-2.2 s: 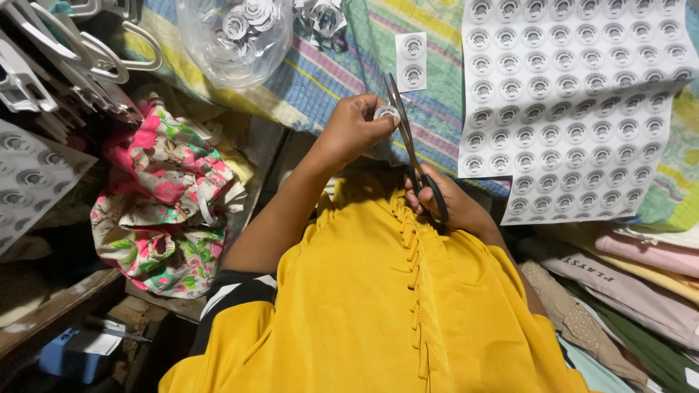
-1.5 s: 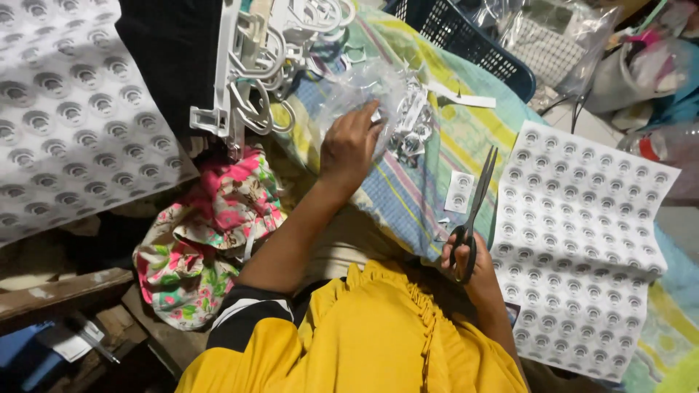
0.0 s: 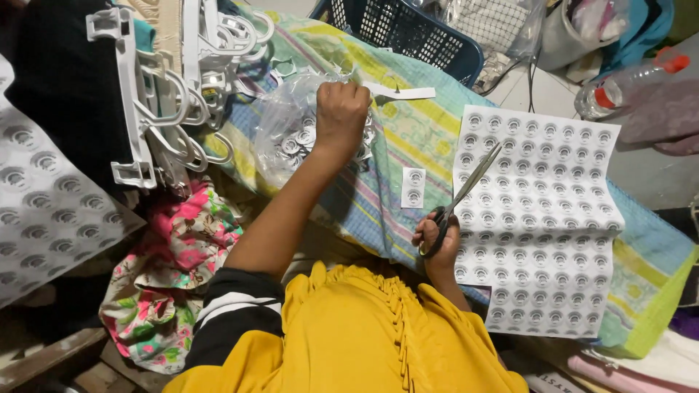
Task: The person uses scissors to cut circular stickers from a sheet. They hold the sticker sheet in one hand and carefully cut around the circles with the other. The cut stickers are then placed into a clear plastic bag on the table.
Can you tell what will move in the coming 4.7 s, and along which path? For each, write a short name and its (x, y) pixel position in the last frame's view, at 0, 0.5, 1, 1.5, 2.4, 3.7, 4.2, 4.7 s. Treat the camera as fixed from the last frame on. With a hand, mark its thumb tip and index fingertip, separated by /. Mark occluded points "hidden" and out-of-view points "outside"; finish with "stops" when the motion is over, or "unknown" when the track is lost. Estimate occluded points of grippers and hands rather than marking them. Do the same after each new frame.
black-handled scissors: (450, 207) (450, 208) (460, 223) (501, 279) (513, 282) (475, 97) (481, 98) (487, 170)
large notched sticker sheet: (535, 218) (535, 218) (535, 218) (534, 228) (497, 178) hidden outside outside
small sticker sheet piece: (413, 187) (415, 188) (419, 179) (442, 198) (472, 167) hidden hidden outside
left hand: (364, 100)/(362, 100) (405, 193)/(410, 170) (414, 189)/(418, 166) (452, 195)/(438, 208) (466, 167)/(475, 157) unknown
right hand: (426, 220)/(431, 215) (424, 219)/(427, 214) (438, 228)/(434, 226) (484, 281)/(475, 278) (500, 279)/(485, 278) (476, 128)/(497, 112) (477, 134)/(496, 120) (492, 198)/(501, 194)

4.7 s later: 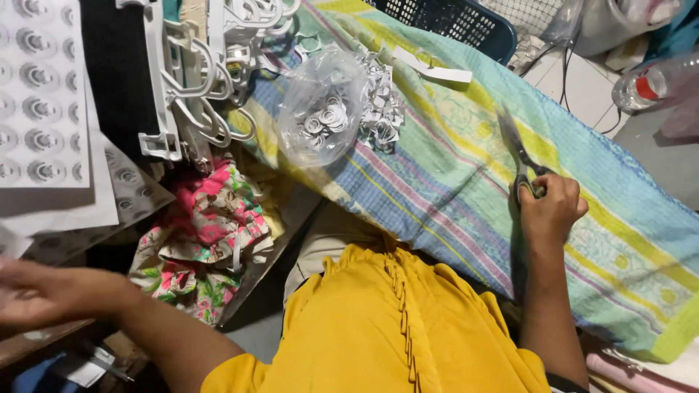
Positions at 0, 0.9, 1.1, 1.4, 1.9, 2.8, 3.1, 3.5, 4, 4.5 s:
black-handled scissors: (523, 159) (511, 173) stops
clear plastic bag of stickers: (321, 109) (292, 90) (287, 84) (286, 90) (287, 100) (284, 121) (276, 130) (307, 124) (373, 113) (353, 103)
small sticker sheet piece: (11, 242) (253, 92) (248, 84) (246, 92) (246, 103) (243, 122) (235, 129) (266, 123) (348, 99) (336, 92)
pile of paper scraps: (379, 100) (352, 72) (335, 71) (308, 70) (264, 68) stops
white paper strip: (433, 69) (433, 69) (433, 69) (433, 69) (415, 70) (381, 74) hidden hidden hidden hidden
left hand: outside/(3, 277) (259, 101)/(257, 100) (257, 90)/(250, 88) (259, 94)/(251, 92) (260, 107)/(255, 99) (257, 124)/(254, 127) (252, 132)/(246, 131) (285, 125)/(278, 124) (349, 109)/(349, 100) (339, 101)/(339, 94)
right hand: (524, 189)/(534, 185) (334, 108)/(351, 63) (331, 87)/(338, 56) (329, 71)/(327, 54) (430, 72)/(431, 72) (378, 85)/(382, 80) (346, 98)/(356, 79) (362, 99)/(370, 79) (464, 84)/(472, 52) (506, 105)/(524, 90)

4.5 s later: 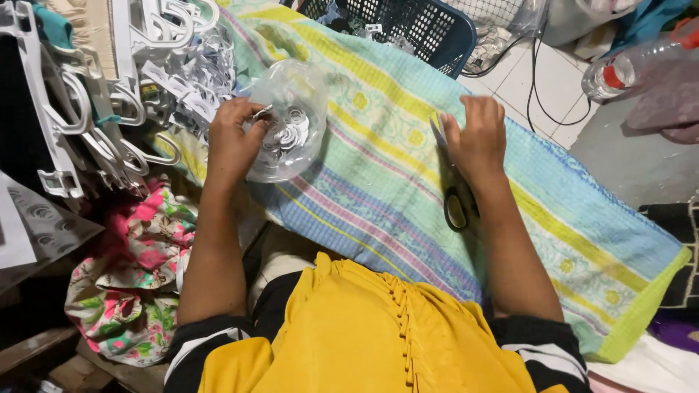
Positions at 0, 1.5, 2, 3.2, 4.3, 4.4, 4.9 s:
black-handled scissors: (453, 180) (424, 168) (471, 169) (398, 192) (410, 188) stops
small sticker sheet piece: (262, 112) (378, 131) (417, 171) (384, 118) (395, 131) stops
left hand: (267, 121)/(266, 114) (377, 128)/(370, 123) (415, 180)/(409, 172) (371, 129)/(367, 141) (381, 140)/(374, 151) stops
right hand: (443, 116)/(461, 99) (406, 194)/(402, 184) (418, 182)/(443, 176) (405, 236)/(384, 215) (405, 219)/(401, 206) (405, 218)/(402, 206) (405, 211)/(401, 209)

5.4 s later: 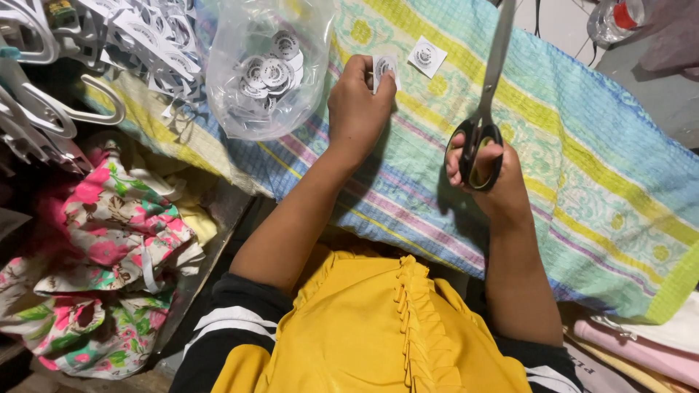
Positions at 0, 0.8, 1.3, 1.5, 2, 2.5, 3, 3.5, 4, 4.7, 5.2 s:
black-handled scissors: (484, 112) (475, 113) (460, 125) (454, 123) (456, 118) (457, 115) (455, 115) (454, 115) stops
small sticker sheet piece: (426, 57) (433, 60) (442, 41) (448, 50) (446, 57) (443, 53) (441, 51) (440, 49) (435, 42) (430, 37) (430, 37)
single square sticker piece: (386, 72) (363, 77) stops
left hand: (387, 72)/(380, 79) (428, 64)/(415, 57) (446, 48)/(440, 57) (450, 53)/(438, 68) (451, 60)/(441, 73) (449, 56)/(441, 68) (446, 54)/(437, 66) (445, 52)/(436, 64) (438, 44)/(428, 60) (432, 43)/(423, 57) (432, 42)/(426, 55)
right hand: (496, 145)/(454, 145) (488, 149)/(438, 146) (478, 185)/(421, 155) (469, 179)/(421, 157) (472, 168)/(427, 158) (471, 163)/(432, 157) (468, 161)/(432, 157) (468, 161)/(432, 157) (463, 162)/(431, 159) stops

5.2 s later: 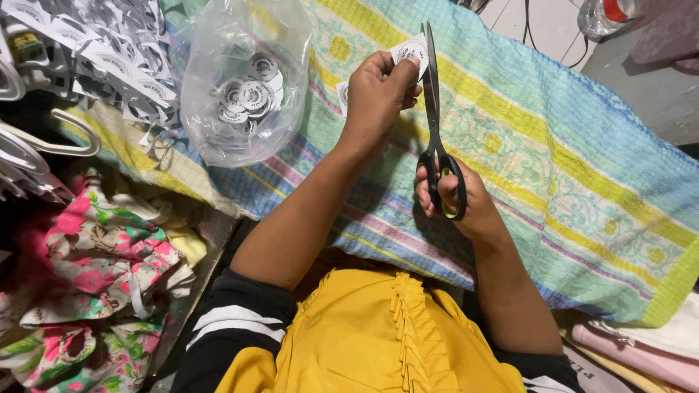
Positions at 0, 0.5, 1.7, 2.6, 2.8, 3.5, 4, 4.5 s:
small sticker sheet piece: (411, 55) (403, 50) (424, 69) (428, 71) (425, 70) (419, 68) (416, 66) (417, 72)
left hand: (413, 60)/(407, 73) (405, 54)/(404, 64) (432, 78)/(427, 87) (438, 78)/(429, 90) (434, 78)/(428, 88) (427, 79)/(416, 89) (431, 71)/(426, 78) (434, 82)/(421, 65)
right hand: (448, 180)/(418, 176) (445, 182)/(420, 179) (464, 193)/(413, 178) (462, 185)/(418, 172) (463, 187)/(420, 175) (463, 187)/(427, 178) (454, 185)/(424, 175) (464, 197)/(422, 182)

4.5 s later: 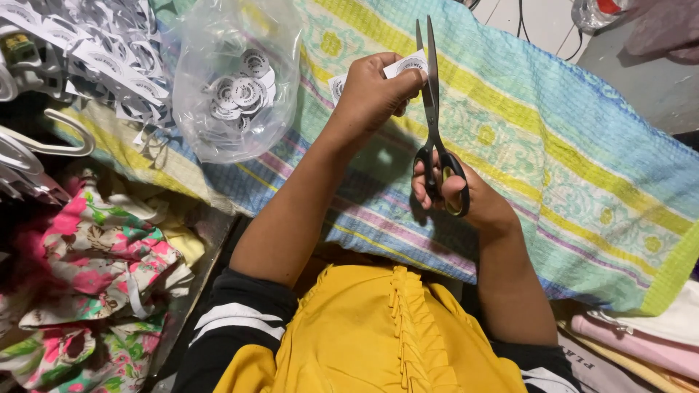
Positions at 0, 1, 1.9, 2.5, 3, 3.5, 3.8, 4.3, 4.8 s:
small sticker sheet piece: (407, 66) (400, 64) (411, 63) (407, 60) (405, 58) (406, 52) (406, 51) (414, 60) (412, 60)
left hand: (423, 74)/(411, 59) (418, 76)/(399, 54) (423, 77)/(415, 86) (420, 74)/(418, 78) (418, 75)/(409, 80) (416, 66)/(415, 75) (417, 61)/(415, 71) (425, 73)/(413, 85) (423, 74)/(412, 83)

